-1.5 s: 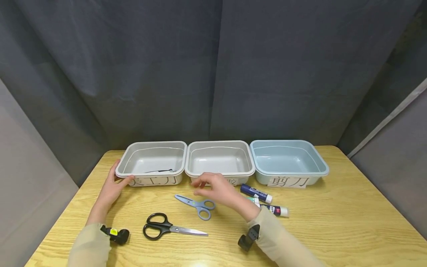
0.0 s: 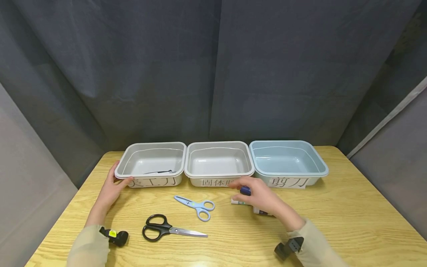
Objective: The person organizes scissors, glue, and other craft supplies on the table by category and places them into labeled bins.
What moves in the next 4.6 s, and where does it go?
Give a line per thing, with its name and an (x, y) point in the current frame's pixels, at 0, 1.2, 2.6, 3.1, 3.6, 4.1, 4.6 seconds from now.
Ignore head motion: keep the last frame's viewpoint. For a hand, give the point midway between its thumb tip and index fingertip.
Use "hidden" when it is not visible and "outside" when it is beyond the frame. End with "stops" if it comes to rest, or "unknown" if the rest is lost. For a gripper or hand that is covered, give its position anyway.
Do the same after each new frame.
blue glue stick with white cap: (267, 213) (266, 208) (264, 205) (257, 197) (247, 187) (239, 172) (238, 162)
right hand: (236, 190) (259, 202) (262, 203) (257, 197) (248, 185) (241, 171) (237, 161)

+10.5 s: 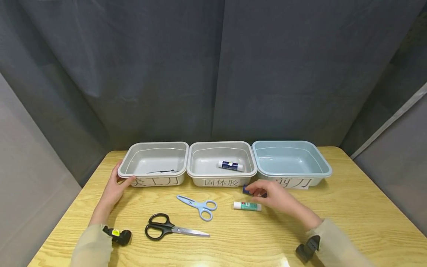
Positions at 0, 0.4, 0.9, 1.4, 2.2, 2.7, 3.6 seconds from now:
green and white glue stick: (248, 206) (248, 206) (247, 207) (247, 207) (245, 195) (243, 182) (235, 162)
right hand: (254, 193) (251, 200) (248, 204) (248, 206) (246, 194) (244, 181) (237, 162)

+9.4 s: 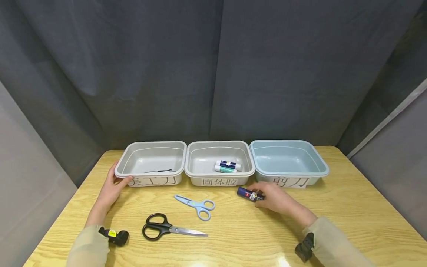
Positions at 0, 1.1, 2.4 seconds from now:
large dark blue glue stick: (252, 196) (241, 185) (230, 157)
right hand: (256, 195) (246, 185) (235, 158)

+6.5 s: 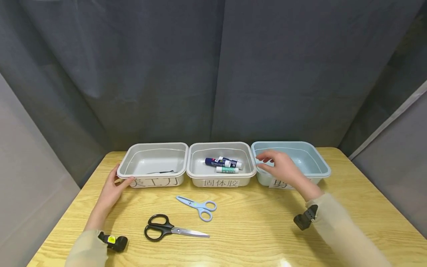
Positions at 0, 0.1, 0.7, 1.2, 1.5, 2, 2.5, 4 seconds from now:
left hand: (134, 169) (134, 169) (133, 170) (137, 170) (142, 169) (159, 170) (176, 174) (197, 204)
right hand: (262, 161) (264, 161) (286, 166) (301, 165) (307, 168) (316, 167) (320, 166) (324, 165)

